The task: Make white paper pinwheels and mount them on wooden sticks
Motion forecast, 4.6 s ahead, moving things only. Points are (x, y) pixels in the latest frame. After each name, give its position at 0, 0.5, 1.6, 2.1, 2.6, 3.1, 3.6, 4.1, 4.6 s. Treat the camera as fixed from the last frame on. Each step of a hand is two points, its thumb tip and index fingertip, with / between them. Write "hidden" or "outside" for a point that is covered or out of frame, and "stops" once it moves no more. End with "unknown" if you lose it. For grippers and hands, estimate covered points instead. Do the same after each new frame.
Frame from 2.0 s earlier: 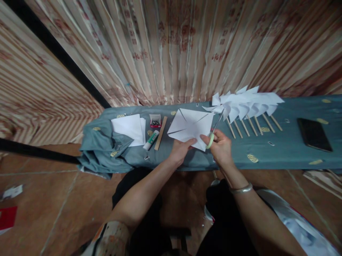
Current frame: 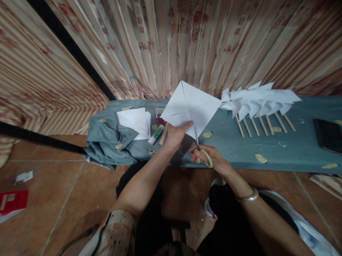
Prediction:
white paper square with diagonal cuts: (191, 110) (190, 110) (189, 110) (192, 112) (191, 112) (195, 114) (197, 117) stops
left hand: (195, 121)/(186, 115) (194, 121)/(187, 120) (191, 124)/(187, 117) (193, 125)/(189, 119) (193, 125)/(188, 118) (195, 128)/(191, 124) (197, 130)/(193, 127) stops

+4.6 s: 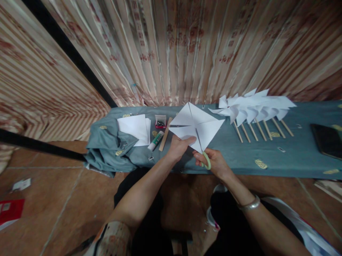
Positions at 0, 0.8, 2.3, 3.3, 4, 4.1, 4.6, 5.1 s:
white paper square with diagonal cuts: (196, 125) (196, 125) (197, 136) (199, 148) (191, 142) stops
green-handled scissors: (203, 151) (203, 151) (234, 150) (224, 140) (231, 147) stops
left hand: (197, 138)/(194, 135) (197, 139)/(193, 135) (198, 144)/(195, 139) (183, 159)/(188, 152) (185, 165)/(185, 149) (183, 165)/(182, 149) (181, 166)/(180, 150) (164, 144)/(162, 131)
right hand: (192, 155)/(195, 158) (192, 155)/(196, 158) (230, 149)/(238, 146) (222, 143)/(222, 143) (200, 149)/(202, 140) (201, 150)/(205, 140) (201, 150)/(204, 140) (203, 145)/(205, 135)

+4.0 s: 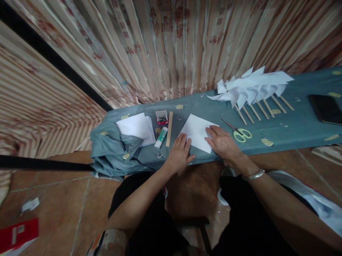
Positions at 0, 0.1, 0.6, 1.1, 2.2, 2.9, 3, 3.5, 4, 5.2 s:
green and white glue stick: (161, 137) (161, 137) (161, 137) (164, 132) (189, 130) (190, 127) (192, 127) (206, 123) (211, 125) (209, 125)
white glue stick cap: (158, 144) (158, 144) (158, 144) hidden (196, 138) (198, 135) (198, 134) (196, 131) (196, 133) (190, 135)
left hand: (194, 156)/(191, 140) (192, 157)/(188, 141) (191, 158)/(186, 142) (170, 140)/(165, 127) (196, 136)/(191, 130) (196, 131)/(192, 129) (198, 133)/(195, 129) (199, 133)/(197, 130) (201, 135)/(197, 131) (202, 136)/(200, 131)
right hand: (206, 138)/(206, 129) (207, 138)/(209, 129) (207, 139)/(209, 129) (209, 133)/(209, 123) (195, 141)/(191, 138) (196, 138)/(193, 134) (195, 139)/(192, 137) (199, 133)/(198, 131) (209, 125)/(206, 125) (212, 123)/(211, 125)

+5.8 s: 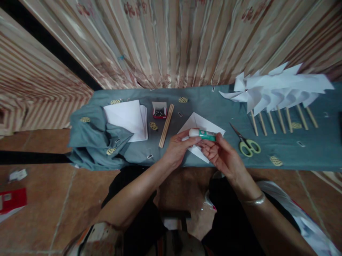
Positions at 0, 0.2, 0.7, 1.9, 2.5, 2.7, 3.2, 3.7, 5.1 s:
green and white glue stick: (206, 135) (207, 137) (224, 132) (213, 127) (211, 127) (210, 128) (209, 130) (211, 131) (206, 131)
left hand: (203, 139)/(200, 133) (205, 142)/(203, 133) (192, 151)/(203, 146) (197, 152)/(206, 152) (198, 153)/(205, 155) (198, 154)/(205, 155) (198, 154)/(204, 155) (198, 154)/(204, 155) (198, 155)/(207, 153)
right hand: (216, 133)/(203, 135) (218, 132)/(207, 134) (215, 133)/(221, 128) (205, 130)/(209, 130) (202, 131)/(206, 130) (202, 132)/(205, 131) (201, 134)/(204, 133) (203, 135)/(206, 134) (200, 135)/(201, 130)

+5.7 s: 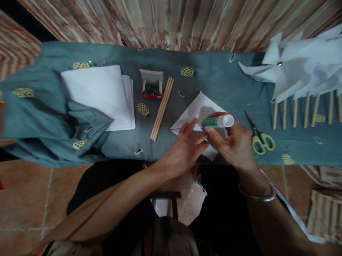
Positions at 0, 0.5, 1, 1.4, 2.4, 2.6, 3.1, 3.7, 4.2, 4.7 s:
green and white glue stick: (216, 122) (242, 113) (233, 125) (222, 128) (212, 130) (203, 134) (156, 116) (150, 114) (143, 123) (143, 123)
white glue stick cap: hidden hidden (193, 131) (194, 132) (192, 135) (184, 142) (138, 130) (136, 132) stops
left hand: (198, 149)/(210, 150) (199, 146)/(212, 145) (193, 126)/(201, 116) (199, 137)/(205, 118) (198, 140)/(200, 126) (193, 146)/(195, 135) (150, 131)/(150, 124) (161, 140)/(158, 123) (202, 158)/(203, 147) (202, 149)/(202, 145)
right hand: (206, 127)/(208, 119) (245, 112)/(231, 115) (237, 125)/(231, 125) (223, 135)/(221, 129) (207, 141)/(210, 130) (200, 146)/(202, 133) (205, 141)/(202, 127) (232, 143)/(227, 136) (219, 154)/(208, 142) (211, 157)/(209, 140)

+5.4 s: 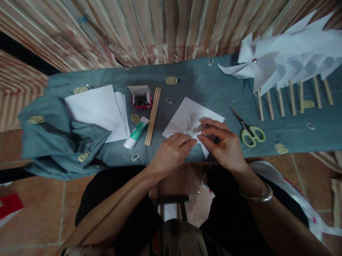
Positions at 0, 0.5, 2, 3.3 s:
right hand: (199, 136)/(199, 136) (197, 134)/(197, 135) (199, 134)/(193, 131) (194, 139)/(185, 130)

